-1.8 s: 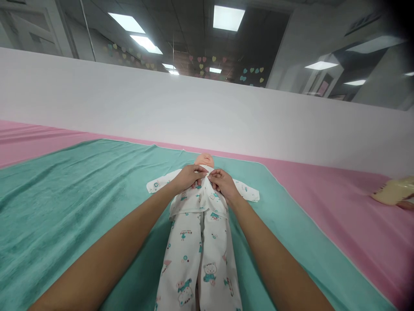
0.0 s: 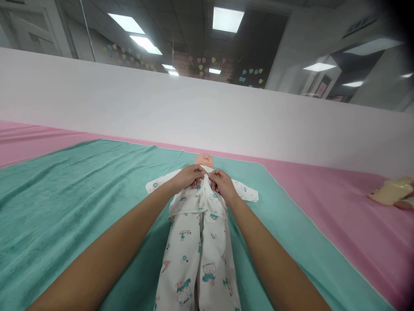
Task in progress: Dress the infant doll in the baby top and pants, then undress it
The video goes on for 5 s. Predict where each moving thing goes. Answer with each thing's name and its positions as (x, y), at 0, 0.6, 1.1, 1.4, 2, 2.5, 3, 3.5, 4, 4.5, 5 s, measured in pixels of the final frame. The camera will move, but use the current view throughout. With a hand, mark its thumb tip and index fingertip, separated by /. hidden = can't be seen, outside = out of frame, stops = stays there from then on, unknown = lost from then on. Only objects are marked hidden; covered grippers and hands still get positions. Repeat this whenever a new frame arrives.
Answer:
left hand: (206, 172)/(205, 177) (207, 174)/(206, 173) (206, 180)/(206, 173) (206, 180)/(207, 172) (205, 182)/(207, 173) (203, 175)/(204, 170) stops
right hand: (210, 174)/(211, 177) (210, 175)/(212, 177) (211, 176)/(212, 179) (212, 177)/(212, 180) (212, 177)/(212, 180) (213, 177)/(211, 176) (213, 178)/(207, 172) (211, 172)/(209, 175) (208, 169)/(211, 174) (209, 166)/(209, 172) (205, 188)/(201, 178)

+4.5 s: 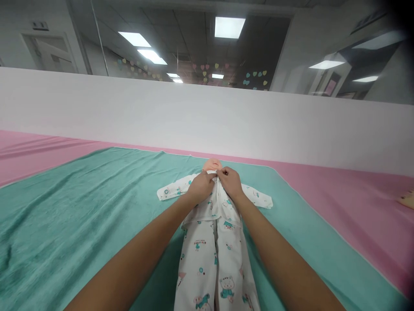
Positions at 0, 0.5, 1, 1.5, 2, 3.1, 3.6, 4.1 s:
left hand: (210, 180)/(218, 176) (211, 181)/(218, 175) (209, 187)/(216, 180) (215, 173)/(219, 169) stops
right hand: (220, 171)/(221, 178) (218, 194)/(213, 184) (225, 225)/(215, 222) (223, 222)/(215, 224) stops

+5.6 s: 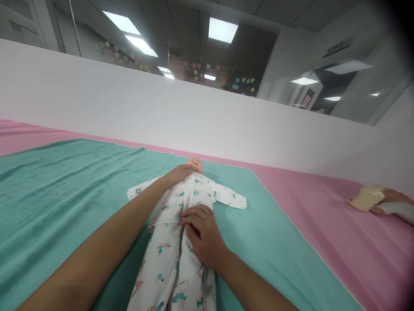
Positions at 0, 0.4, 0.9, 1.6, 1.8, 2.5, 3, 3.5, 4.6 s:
left hand: (196, 167)/(199, 173) (197, 168)/(195, 175) (198, 170)/(194, 177) (194, 177)/(198, 176) (184, 191)/(189, 189) (184, 198)/(193, 195) (189, 200)/(192, 197) (190, 199)/(192, 196) (190, 195)/(191, 197)
right hand: (190, 225)/(180, 227) (190, 224)/(180, 228) (190, 226)/(180, 228) (196, 220)/(189, 213) (198, 210)/(202, 201) (196, 198)/(199, 207) (197, 194)/(196, 202) (195, 195)/(193, 199) (198, 193)/(195, 198)

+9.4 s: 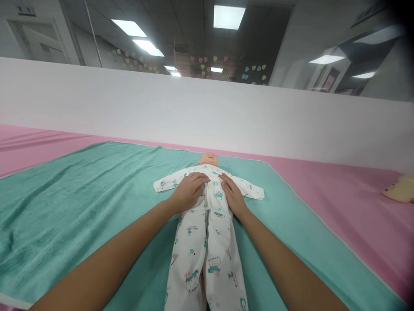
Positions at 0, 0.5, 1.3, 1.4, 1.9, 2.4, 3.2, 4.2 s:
left hand: (203, 186)/(213, 182) (178, 179)/(180, 171) (157, 178)/(156, 175) (155, 175)/(153, 173) (149, 174)/(147, 172) (148, 177)/(147, 173) (176, 188)/(178, 188) (174, 209)/(176, 213)
right hand: (223, 182)/(219, 176) (243, 185)/(241, 180) (264, 187)/(267, 194) (268, 185)/(269, 191) (270, 185)/(270, 190) (270, 185)/(271, 191) (228, 200)/(232, 201) (234, 216)/(240, 220)

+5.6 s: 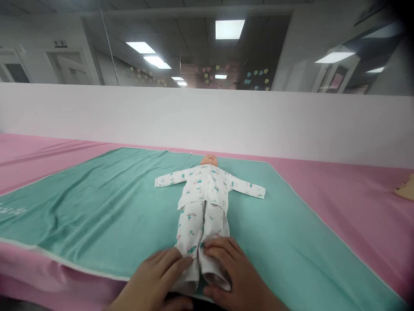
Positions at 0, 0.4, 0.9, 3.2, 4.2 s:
left hand: (188, 296)/(194, 264) (184, 274)/(193, 270) (180, 302)/(192, 297) (205, 166)/(209, 162) (206, 173)/(212, 172)
right hand: (206, 292)/(204, 258) (210, 276)/(202, 273) (214, 302)/(203, 305) unknown

